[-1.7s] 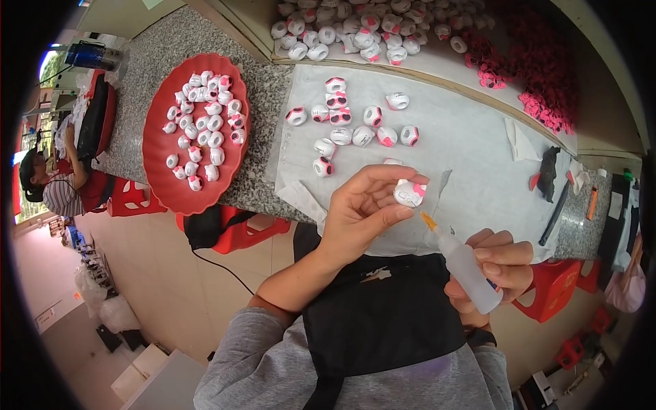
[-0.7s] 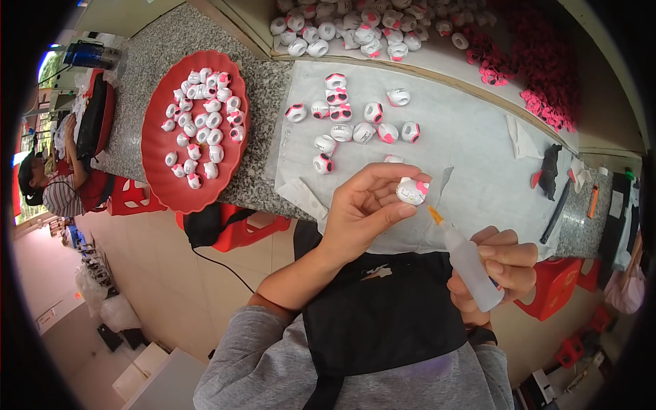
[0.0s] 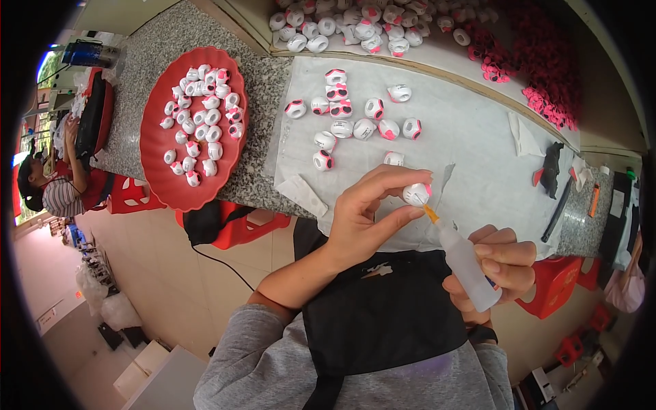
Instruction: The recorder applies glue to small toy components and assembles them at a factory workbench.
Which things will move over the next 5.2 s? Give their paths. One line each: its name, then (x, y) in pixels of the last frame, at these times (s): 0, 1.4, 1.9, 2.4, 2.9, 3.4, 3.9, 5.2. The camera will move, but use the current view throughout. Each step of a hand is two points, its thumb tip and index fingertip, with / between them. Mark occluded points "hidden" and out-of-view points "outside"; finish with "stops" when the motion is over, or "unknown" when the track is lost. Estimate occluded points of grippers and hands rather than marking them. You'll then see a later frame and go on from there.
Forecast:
glue bottle with orange nozzle: (466, 266) (515, 113) (482, 207) (478, 204) (462, 211) (467, 212) (462, 210) (499, 194)
white toy cat head with pink bow: (416, 194) (379, 157) (417, 185) (423, 192) (425, 206) (429, 211) (427, 200) (443, 116)
tiny pink toy sunglasses: hidden (474, 96) (428, 205) (425, 200) (422, 214) hidden hidden hidden
left hand: (415, 214)/(423, 176) (384, 177)/(372, 137) (413, 203)/(417, 171) (417, 209)/(426, 182) (415, 220)/(425, 191) (419, 224)/(427, 205) (416, 215)/(428, 189) (454, 60)/(461, 51)
right hand: (438, 284)/(490, 267) (488, 104)/(490, 94) (439, 209)/(447, 202) (437, 204)/(444, 198) (419, 222)/(429, 187) (425, 226)/(434, 196) (427, 215)/(430, 184) (473, 193)/(477, 165)

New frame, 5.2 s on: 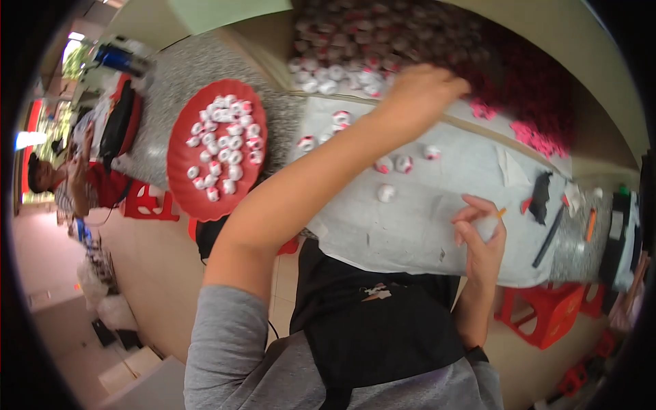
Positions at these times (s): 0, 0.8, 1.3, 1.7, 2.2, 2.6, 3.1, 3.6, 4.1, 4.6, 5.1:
glue bottle with orange nozzle: (486, 225) (488, 232) (478, 244) (461, 244) (444, 251) (486, 256) (491, 258) (492, 271) (487, 280) stops
white toy cat head with pink bow: hidden (403, 185) (147, 160) (117, 178) (147, 128) (491, 201) (510, 193) (489, 199) (453, 239) (444, 237) (442, 237)
white toy cat head with sunglasses: hidden hidden hidden (105, 193) (167, 162) (477, 265) (485, 236) (485, 245) (479, 250) (476, 253) (471, 250)
left hand: (452, 105)/(458, 96) (407, 197)/(411, 178) (139, 166)/(140, 160) (116, 184)/(113, 180) (140, 138)/(137, 122) (480, 203)/(493, 181) (499, 189)/(509, 176) (486, 194)/(496, 194) (472, 251)/(475, 246) (465, 252)/(469, 245) (461, 253)/(462, 245)
right hand: (462, 224)/(468, 199) (465, 224)/(471, 198) (456, 237)/(461, 210) (437, 238)/(442, 213) (417, 249)/(422, 227) (455, 249)/(470, 232) (469, 242)/(490, 230) (473, 246)/(492, 240) (477, 252)/(490, 248) (475, 252)/(487, 248) (469, 253)/(480, 248)

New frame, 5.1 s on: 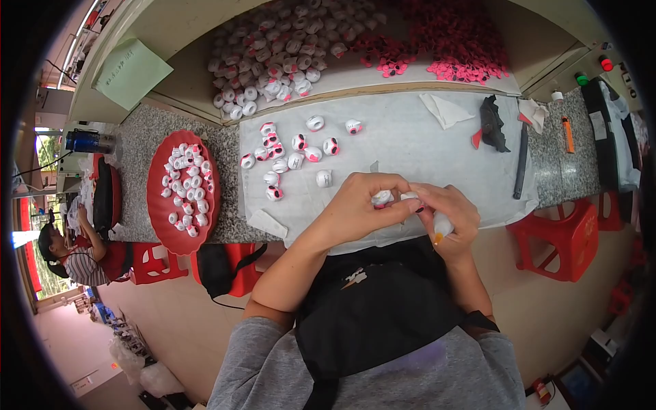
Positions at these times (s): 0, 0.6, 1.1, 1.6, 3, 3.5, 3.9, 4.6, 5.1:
glue bottle with orange nozzle: (442, 223) (446, 218) (442, 192) (450, 148) (432, 151) stops
white toy cat head with sunglasses: (412, 200) (417, 198) (411, 189) (406, 189) (411, 194) (416, 193) (425, 184) (404, 177) (404, 179)
small red triangular scraper: (477, 138) (477, 138) (477, 138) (477, 138) (477, 138) (477, 138) (477, 138) (482, 136) (416, 183)
left hand: (408, 208)/(409, 200) (412, 218)/(413, 198) (404, 206)/(406, 180) (402, 205)/(404, 185) (411, 212)/(413, 189) (415, 209)/(417, 188) (422, 200)/(426, 172) (399, 187)/(404, 162) (404, 193)/(407, 168)
right hand: (420, 205)/(423, 194) (420, 205)/(428, 189) (417, 195)/(421, 180) (438, 153)/(437, 137) (429, 202)/(430, 183) (429, 202)/(432, 185) (436, 201)/(438, 187) (481, 140)/(490, 140) (422, 194)/(425, 183)

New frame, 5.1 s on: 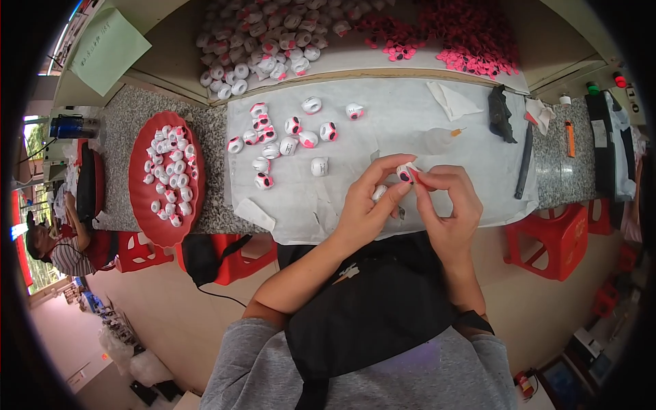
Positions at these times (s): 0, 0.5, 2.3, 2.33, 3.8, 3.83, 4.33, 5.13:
white toy cat head with pink bow: (379, 192) (383, 195) (384, 205) (391, 211) (403, 224) (390, 226) (91, 220) hidden
white toy cat head with sunglasses: (407, 172) (409, 174) (413, 192) (422, 199) (487, 221) (458, 223) hidden hidden
small red triangular scraper: (419, 177) (425, 180) (473, 142) (473, 142) (473, 142) (473, 142) (473, 142) hidden
left hand: (406, 186)/(408, 160) (408, 188)/(410, 162) (409, 200)/(417, 180) (412, 206)/(423, 187) (440, 241)/(444, 216) (423, 242)/(427, 215) (92, 208)/(99, 212) (92, 209)/(93, 214)
right hand: (424, 188)/(429, 178) (424, 184)/(429, 176) (452, 200)/(457, 166) (432, 215)/(436, 172) (479, 217)/(481, 198) (451, 223)/(452, 204) (265, 251)/(233, 233) (338, 206)/(335, 194)

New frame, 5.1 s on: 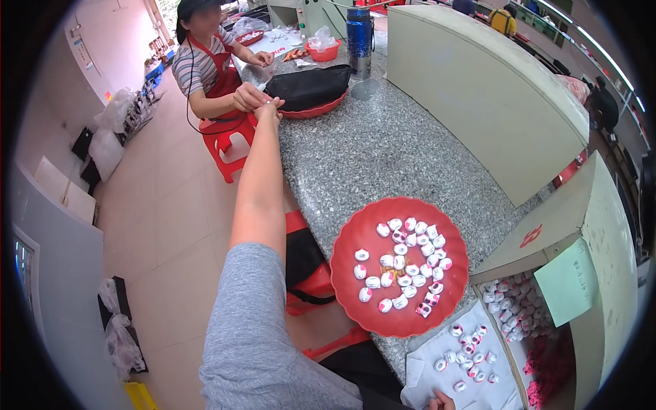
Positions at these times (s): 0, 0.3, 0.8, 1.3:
white toy cat head with pink bow: hidden (260, 92) (402, 280) (481, 408)
left hand: (279, 98)/(274, 99) (266, 85)/(266, 86) (399, 292)/(407, 267) outside/(488, 403)
right hand: (434, 401)/(439, 394) (432, 400)/(437, 392) outside outside

